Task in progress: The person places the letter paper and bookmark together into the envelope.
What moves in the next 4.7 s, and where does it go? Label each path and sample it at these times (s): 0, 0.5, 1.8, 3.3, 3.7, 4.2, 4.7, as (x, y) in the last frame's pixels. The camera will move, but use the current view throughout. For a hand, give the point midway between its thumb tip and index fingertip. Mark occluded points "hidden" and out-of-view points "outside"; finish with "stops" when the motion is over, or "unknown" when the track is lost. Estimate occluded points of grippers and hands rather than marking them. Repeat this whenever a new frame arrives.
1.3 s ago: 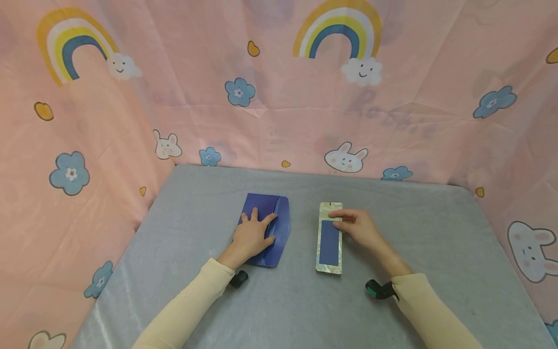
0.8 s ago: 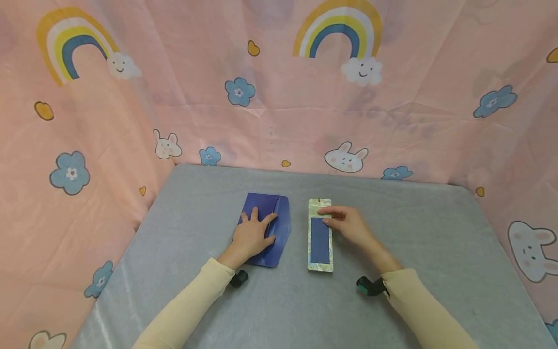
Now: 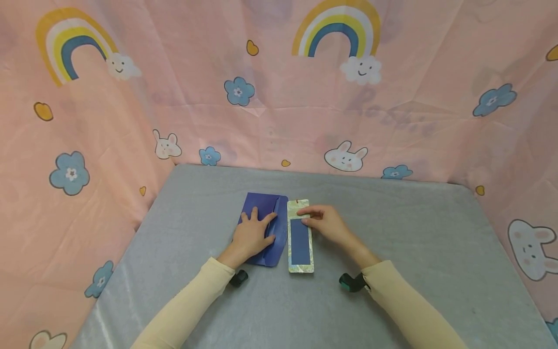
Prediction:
bookmark stacked with folded blue letter paper: (300, 237) (287, 235) (286, 234) (276, 232) stops
right hand: (308, 216) (297, 215) (302, 213) (290, 212) (288, 214) (288, 211) (294, 211)

